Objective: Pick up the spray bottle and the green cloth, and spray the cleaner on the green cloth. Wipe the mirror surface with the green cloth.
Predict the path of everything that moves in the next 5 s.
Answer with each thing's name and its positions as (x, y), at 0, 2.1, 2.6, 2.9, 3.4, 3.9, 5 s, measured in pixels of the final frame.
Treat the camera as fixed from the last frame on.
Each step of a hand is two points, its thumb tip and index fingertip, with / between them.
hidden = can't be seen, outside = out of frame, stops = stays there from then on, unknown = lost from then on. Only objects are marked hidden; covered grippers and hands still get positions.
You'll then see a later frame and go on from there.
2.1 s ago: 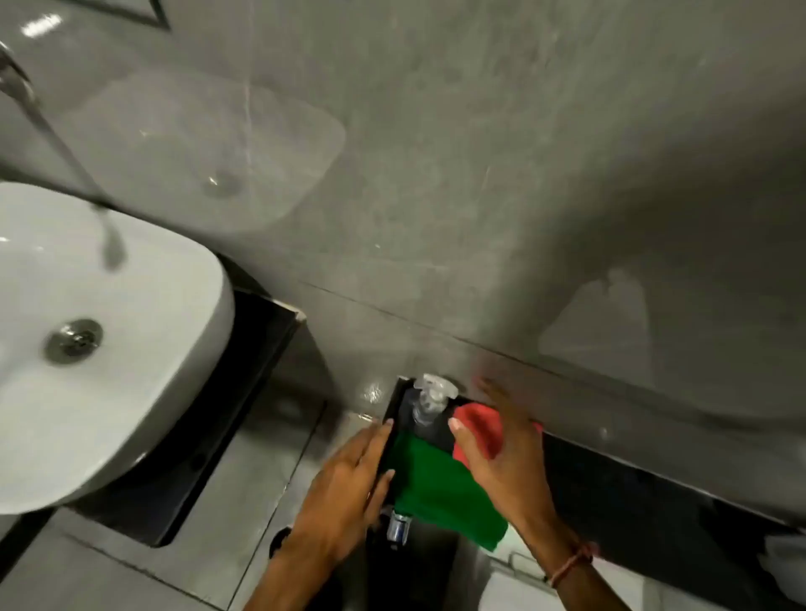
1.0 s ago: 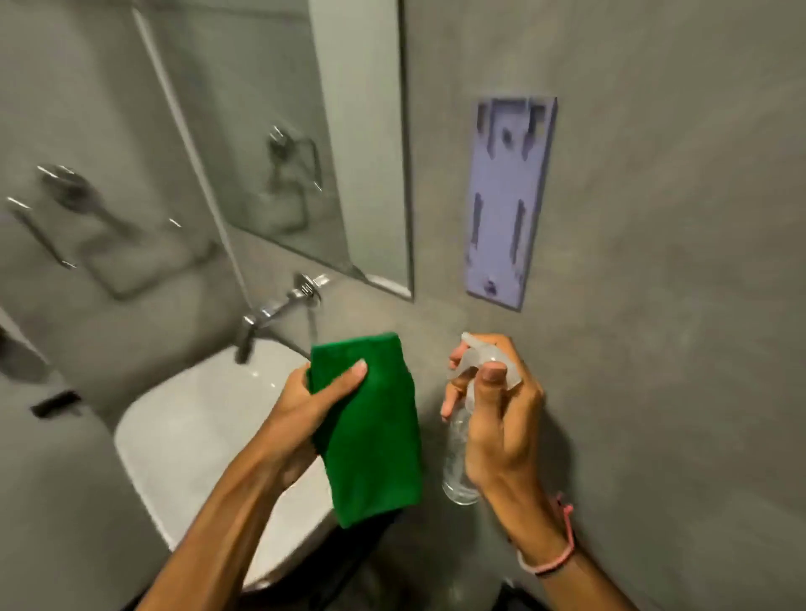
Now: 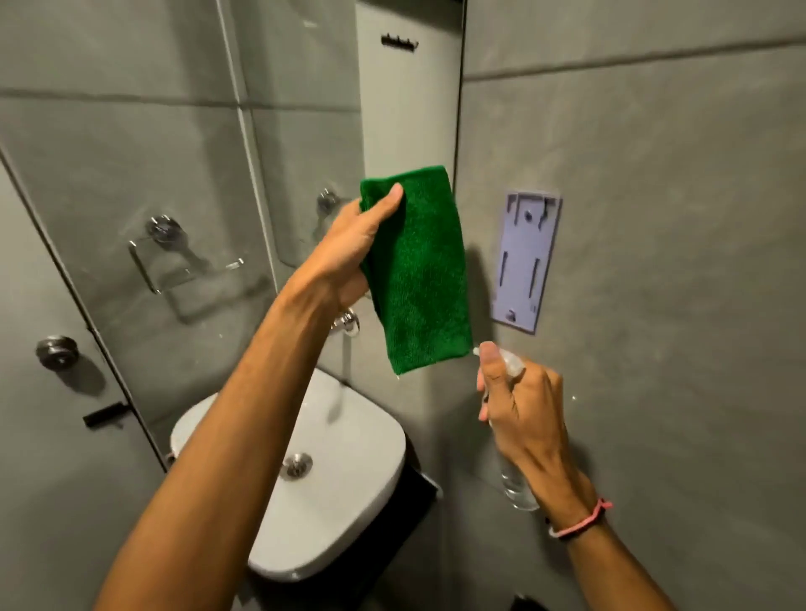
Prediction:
green cloth: (418, 270) hidden outside (295, 172) (395, 98) (320, 0) outside
right hand: (492, 340)/(484, 391) outside outside unknown

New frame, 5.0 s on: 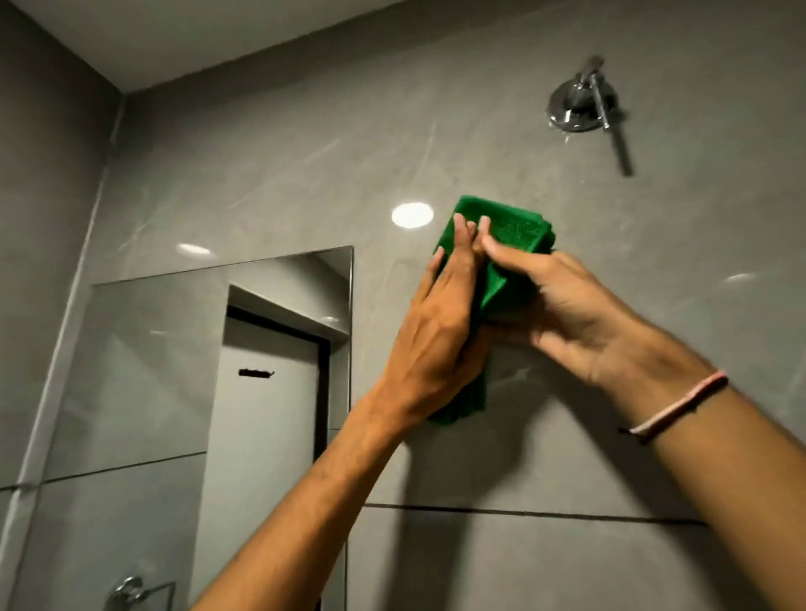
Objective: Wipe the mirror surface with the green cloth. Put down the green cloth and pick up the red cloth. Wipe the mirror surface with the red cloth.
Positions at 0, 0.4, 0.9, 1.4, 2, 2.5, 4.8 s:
green cloth: (489, 296) (601, 391) outside hidden hidden hidden hidden
left hand: (472, 313)/(465, 221) (542, 444)/(522, 397) outside unknown
right hand: (481, 235)/(460, 244) (644, 348)/(631, 338) outside unknown

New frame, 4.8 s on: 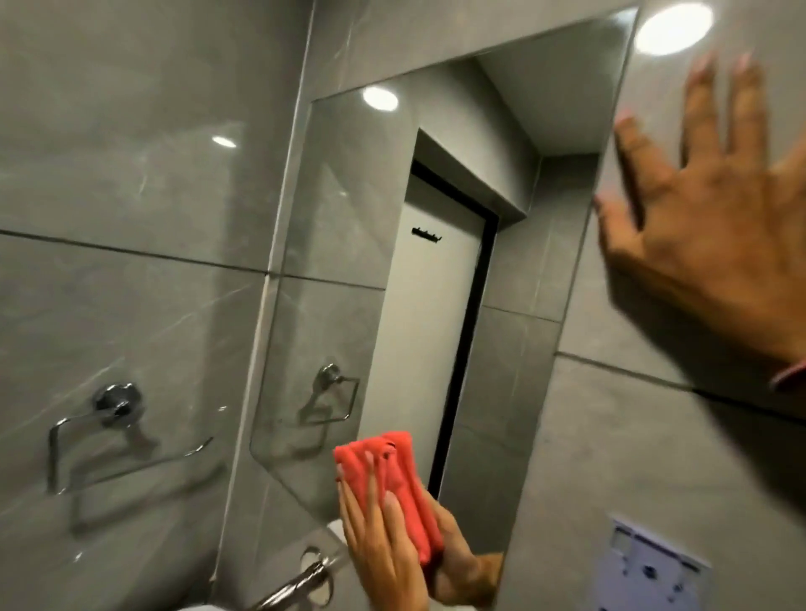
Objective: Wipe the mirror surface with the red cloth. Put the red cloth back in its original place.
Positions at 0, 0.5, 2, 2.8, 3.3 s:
red cloth: (390, 495) (507, 97) outside outside hidden
left hand: (409, 494)/(372, 448) (514, 82)/(518, 27) outside unknown
right hand: (590, 191)/(621, 101) (661, 209)/(717, 109) outside unknown

